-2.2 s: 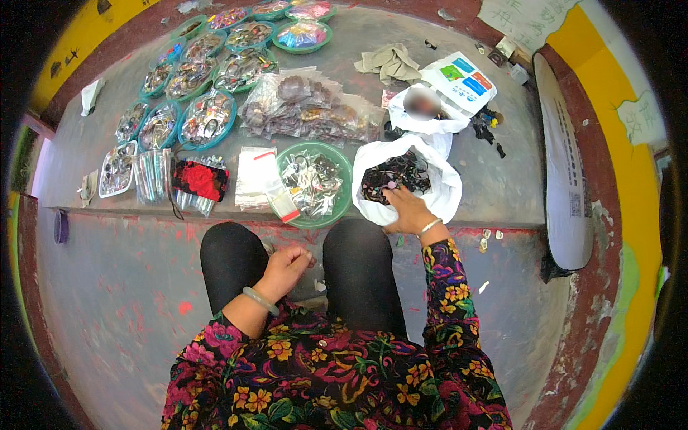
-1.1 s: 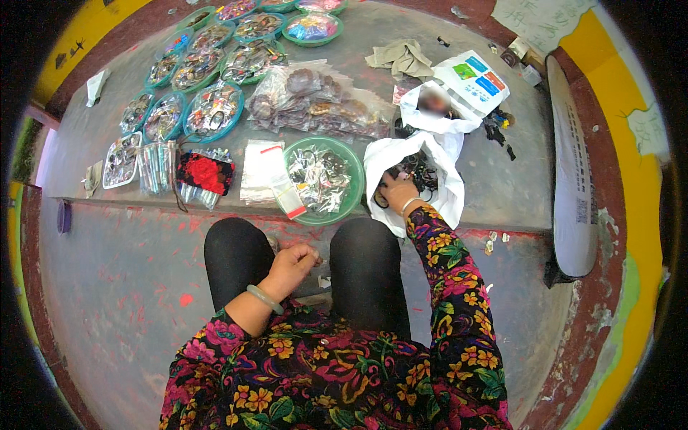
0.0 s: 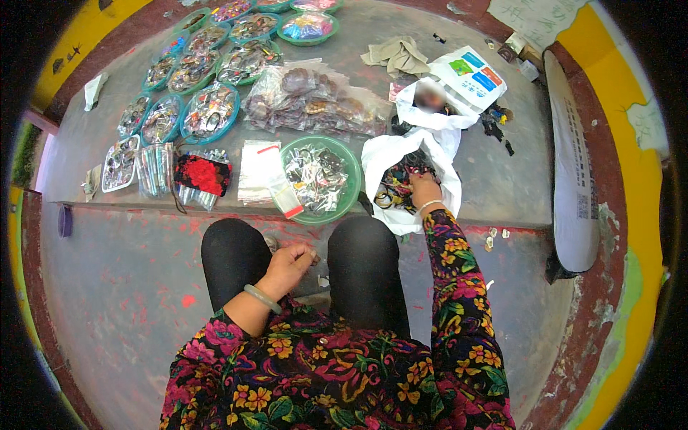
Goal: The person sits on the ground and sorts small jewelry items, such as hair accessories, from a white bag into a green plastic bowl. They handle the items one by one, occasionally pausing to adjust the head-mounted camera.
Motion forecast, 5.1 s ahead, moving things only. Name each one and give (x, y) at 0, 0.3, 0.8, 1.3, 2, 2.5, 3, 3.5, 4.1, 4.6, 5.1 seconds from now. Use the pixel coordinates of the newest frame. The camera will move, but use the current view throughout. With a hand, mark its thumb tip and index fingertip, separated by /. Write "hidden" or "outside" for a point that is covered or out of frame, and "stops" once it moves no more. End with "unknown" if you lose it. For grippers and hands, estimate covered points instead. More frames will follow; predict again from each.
black pouch with red flower: (202, 174) (202, 174) (202, 174) (202, 174) (202, 174) (202, 174) (202, 174) (206, 171) (207, 169) (172, 215) (231, 323)
bunch of colorful hair ties: (417, 174) (426, 183) (432, 190) (426, 194) (431, 190) hidden hidden hidden hidden hidden hidden
left hand: (313, 254)/(315, 260) (312, 253)/(314, 260) (312, 253)/(314, 259) (311, 254)/(314, 259) (311, 254)/(315, 258) (286, 244)/(294, 252) (212, 268)/(217, 262) (206, 183)/(210, 193) (205, 167)/(206, 177) (165, 213)/(172, 187) (235, 309)/(222, 276)
right hand: (416, 187)/(413, 180) (425, 192)/(425, 185) (439, 185)/(440, 176) (430, 188)/(430, 182) (434, 201)/(433, 172) (440, 185)/(444, 166) (418, 241)/(426, 230) (368, 247)/(378, 220) (367, 248)/(375, 223) (319, 233)/(322, 199) (219, 286)/(215, 280)

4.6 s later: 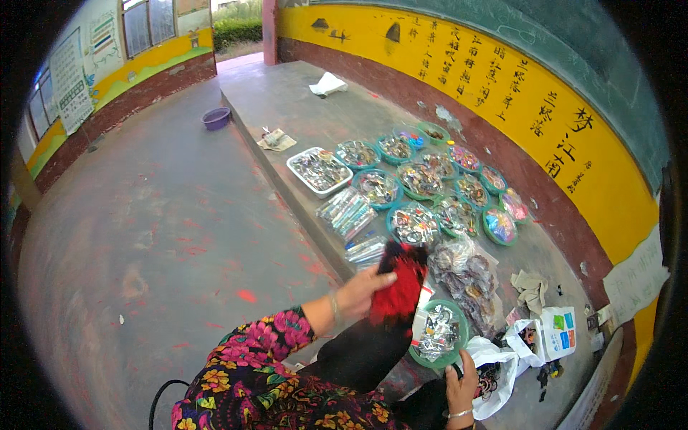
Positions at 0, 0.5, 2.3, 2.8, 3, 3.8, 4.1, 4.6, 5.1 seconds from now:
black pouch with red flower: (399, 285) (361, 373) (351, 406) (354, 405) (354, 405) (352, 406) (354, 406) (355, 399) (371, 400)
left hand: (394, 278)/(404, 267) (364, 367)/(372, 341) (359, 400)/(362, 390) (362, 399)/(368, 385) (362, 399)/(368, 386) (359, 401)/(367, 385) (361, 399)/(366, 387) (360, 388)/(375, 360) (369, 387)/(391, 351)
right hand: (448, 369)/(461, 353) (392, 351)/(381, 343) (368, 405)/(375, 405) (373, 387)/(380, 371) (367, 385)/(374, 371) (369, 399)/(366, 387) (370, 397)/(366, 387) (381, 391)/(387, 372) (398, 391)/(403, 374)

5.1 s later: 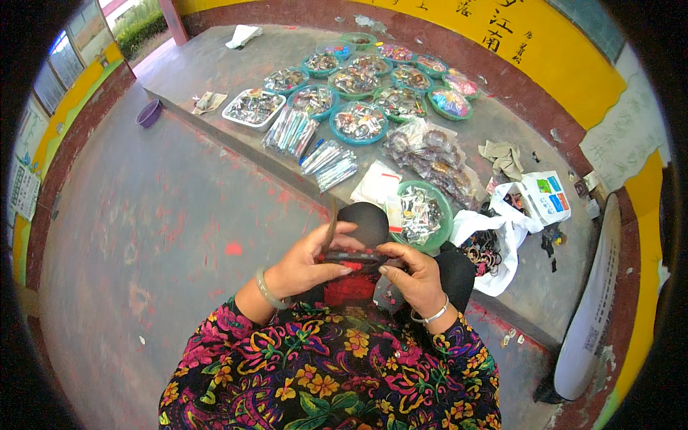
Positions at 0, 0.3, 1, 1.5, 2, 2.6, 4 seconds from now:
black pouch with red flower: (350, 285) (352, 288) (358, 288) (376, 257) (384, 255) (417, 212) (418, 214)
left hand: (345, 273)/(354, 227) (339, 266)/(351, 252) (345, 260)/(356, 253) (368, 261)/(373, 246) (376, 261)/(383, 247) (411, 211)/(408, 206) (398, 223)/(394, 231)
right hand: (383, 271)/(380, 251) (380, 279)/(376, 257) (370, 288)/(368, 261) (398, 253)/(394, 240) (406, 237)/(405, 223) (476, 218)/(471, 215) (582, 246)/(578, 219)

